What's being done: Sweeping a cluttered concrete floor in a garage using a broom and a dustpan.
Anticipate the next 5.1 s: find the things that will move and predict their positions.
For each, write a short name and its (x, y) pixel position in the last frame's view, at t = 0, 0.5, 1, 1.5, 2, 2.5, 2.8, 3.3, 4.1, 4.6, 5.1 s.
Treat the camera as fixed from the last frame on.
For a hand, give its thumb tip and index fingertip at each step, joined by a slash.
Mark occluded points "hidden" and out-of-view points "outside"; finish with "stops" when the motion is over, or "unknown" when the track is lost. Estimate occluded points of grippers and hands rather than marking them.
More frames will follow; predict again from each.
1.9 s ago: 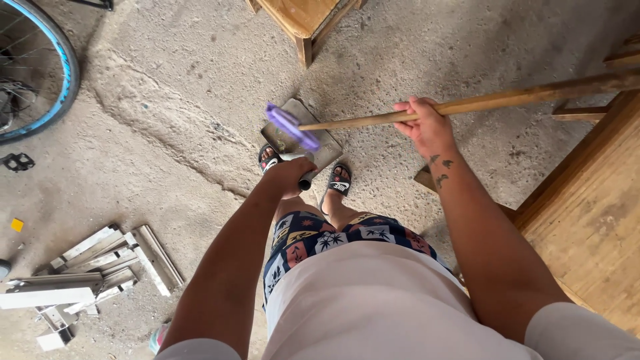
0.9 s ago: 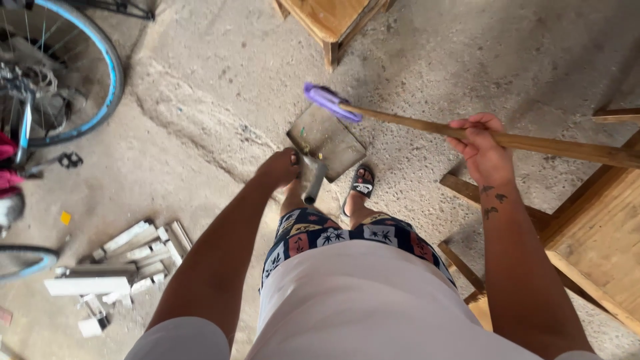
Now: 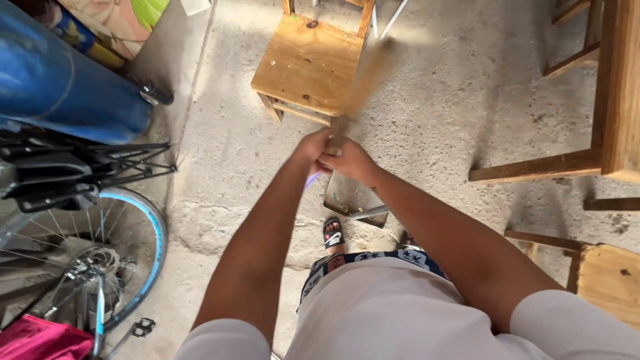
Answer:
purple broom with wooden handle: (333, 143) (299, 224) (304, 213) (273, 196) (291, 194) (338, 210) (404, 226) (426, 231) (430, 220) (437, 217) (415, 194)
gray long-handled dustpan: (356, 200) (356, 200) (356, 200) (362, 195) (396, 202) (408, 210) (408, 207) (419, 210) (435, 215) (432, 214) (437, 211)
left hand: (333, 123)/(329, 135) (319, 190)/(299, 189) (313, 218)/(308, 217) (269, 219)/(270, 217) (292, 216)/(288, 214) (345, 233)/(338, 232) (416, 254)/(407, 254) (437, 249)/(429, 254) (439, 249)/(429, 247) (444, 246)/(435, 249) (421, 219)/(413, 216)
right hand: (318, 162)/(324, 153) (293, 247)/(291, 242) (324, 236)/(327, 228) (401, 220)/(402, 227) (468, 235)/(470, 227) (473, 209)/(477, 207) (467, 207)/(475, 206) (505, 214)/(511, 214) (506, 196)/(515, 198) (509, 203)/(518, 205) (521, 209)/(531, 215)

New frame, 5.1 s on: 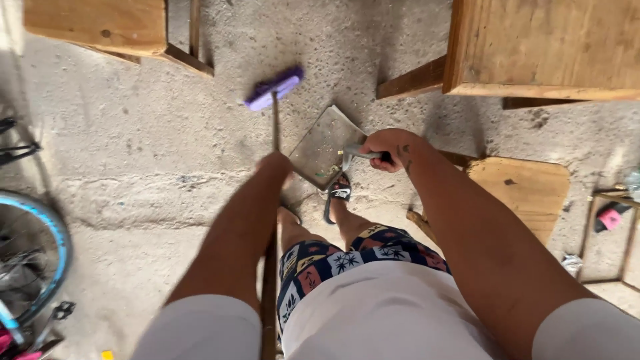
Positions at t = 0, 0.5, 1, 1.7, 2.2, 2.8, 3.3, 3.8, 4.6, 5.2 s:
purple broom with wooden handle: (276, 142) (330, 163) (279, 60) outside outside (316, 5) (319, 105) (325, 29) (323, 73) outside
gray long-handled dustpan: (328, 148) (347, 153) (368, 141) (358, 92) (353, 87) (356, 97) (355, 118) (361, 109) (353, 124) (345, 99)
left hand: (285, 171)/(279, 168) (327, 203)/(320, 203) (279, 106)/(268, 101) outside outside (286, 22)/(283, 23) (289, 63)/(286, 63) (286, 38)/(283, 36) (285, 83)/(274, 84) outside
right hand: (363, 152)/(370, 158) (375, 163)/(381, 168) (402, 180)/(407, 188) (379, 145)/(384, 158) (383, 129)/(386, 134) (375, 136)/(375, 142) (367, 141)/(366, 150) (363, 141)/(363, 150) (349, 163)/(345, 175) (337, 184)/(337, 197)

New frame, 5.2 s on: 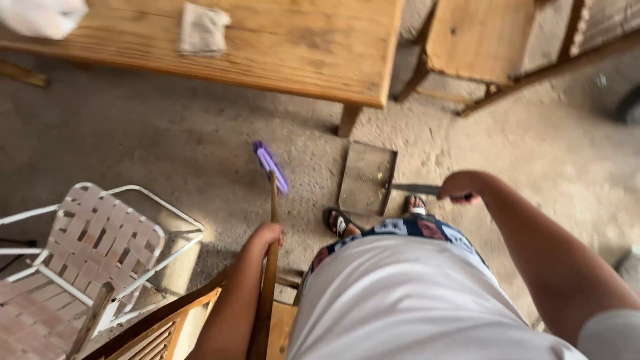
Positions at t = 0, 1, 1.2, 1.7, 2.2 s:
purple broom with wooden handle: (275, 210) (169, 211) (125, 199) (20, 177) outside
gray long-handled dustpan: (367, 179) (186, 142) (150, 127) (54, 120) outside
left hand: (282, 233)/(285, 243) (194, 220)/(190, 227) (152, 207)/(149, 216) (49, 184)/(44, 192) outside
right hand: (440, 197)/(452, 200) (246, 126)/(256, 128) (207, 104)/(217, 105) (92, 89)/(97, 89) outside

